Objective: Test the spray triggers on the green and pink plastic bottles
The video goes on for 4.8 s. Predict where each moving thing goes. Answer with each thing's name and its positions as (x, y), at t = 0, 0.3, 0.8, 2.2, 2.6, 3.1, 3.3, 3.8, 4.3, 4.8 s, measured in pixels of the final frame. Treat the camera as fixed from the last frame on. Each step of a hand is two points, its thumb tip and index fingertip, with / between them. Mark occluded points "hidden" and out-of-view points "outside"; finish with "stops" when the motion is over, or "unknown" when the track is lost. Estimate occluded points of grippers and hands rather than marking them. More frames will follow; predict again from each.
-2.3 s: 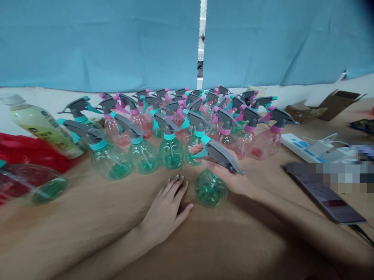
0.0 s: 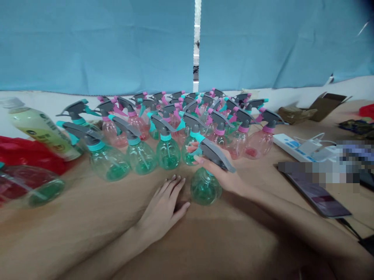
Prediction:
green spray bottle with grey and teal trigger: (207, 177) (207, 178) (183, 188) (68, 172) stops
green spray bottle with grey and teal trigger: (106, 157) (106, 157) (106, 157) (97, 167) (103, 166) (94, 192) (105, 208) (162, 217) (211, 200) (205, 190)
left hand: (187, 203)/(186, 180) (189, 207)/(189, 182) (185, 212)/(175, 182) (66, 190)/(41, 177) (73, 181)/(54, 168) (72, 223)/(50, 193) (107, 234)/(78, 196) (171, 243)/(154, 196) (216, 226)/(207, 183) (211, 216)/(199, 176)
right hand: (196, 160)/(192, 146) (195, 161)/(191, 145) (165, 176)/(161, 160) (64, 147)/(87, 131) (75, 143)/(88, 135) (57, 173)/(76, 159) (49, 195)/(78, 175) (149, 255)/(141, 191) unknown

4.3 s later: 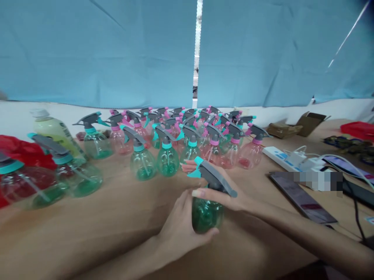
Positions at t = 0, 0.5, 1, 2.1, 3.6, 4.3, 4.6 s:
green spray bottle with grey and teal trigger: (207, 206) (201, 194) (199, 183) stops
left hand: (212, 229)/(203, 187) (206, 220)/(196, 181) (190, 213)/(185, 182) (190, 212)/(185, 187) stops

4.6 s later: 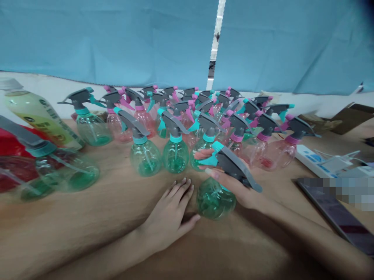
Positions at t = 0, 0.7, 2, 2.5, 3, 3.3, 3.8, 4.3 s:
right hand: (208, 174)/(201, 159) (209, 168)/(205, 169) (208, 173)/(203, 163) (207, 173)/(202, 163) (209, 173)/(205, 168) (207, 173)/(201, 161) (208, 174)/(201, 162) (209, 172)/(204, 167)

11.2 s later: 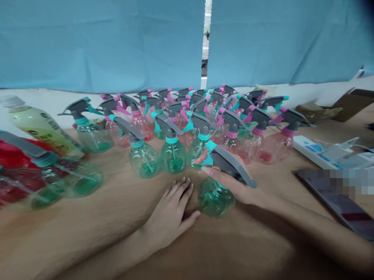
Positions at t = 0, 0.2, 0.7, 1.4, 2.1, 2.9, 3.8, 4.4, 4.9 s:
green spray bottle with grey and teal trigger: (219, 188) (219, 188) (220, 189) (219, 189) (216, 188) (101, 188) (110, 162) stops
green spray bottle with grey and teal trigger: (144, 156) (144, 156) (144, 156) (144, 156) (144, 156) (144, 156) (138, 160) (149, 191) (199, 209)
left hand: (198, 213)/(193, 186) (198, 213)/(194, 186) (198, 213)/(193, 185) (197, 212)/(194, 186) (198, 212)/(197, 184) (108, 197)/(90, 184) (112, 178)/(90, 157) (156, 215)/(135, 175) (209, 237)/(193, 189)
right hand: (205, 170)/(200, 166) (206, 170)/(203, 169) (208, 169)/(208, 171) (206, 172)/(195, 153) (204, 172)/(198, 155) (39, 202)/(62, 167) (125, 139)/(123, 121) (124, 175)/(123, 151) (211, 244)/(197, 178)

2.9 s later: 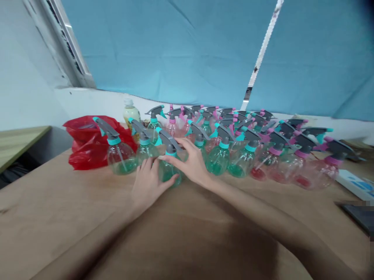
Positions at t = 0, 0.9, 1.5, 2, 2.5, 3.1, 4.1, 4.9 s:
green spray bottle with grey and teal trigger: (170, 165) (173, 149) stops
green spray bottle with grey and teal trigger: (199, 150) (194, 152) (206, 175) (247, 199) (257, 199) (260, 183) stops
left hand: (176, 172)/(163, 160) (179, 160)/(167, 142) (213, 193)/(197, 161) (259, 220)/(246, 181) (270, 226)/(254, 182) (234, 207)/(233, 184) (235, 208)/(234, 189) (236, 208)/(234, 191)
right hand: (162, 158)/(169, 141) (192, 134)/(192, 122) (205, 155)/(201, 140) (274, 213)/(263, 167) (264, 182)/(257, 169) (257, 164)/(254, 157) (259, 163)/(252, 159) (258, 162)/(252, 161)

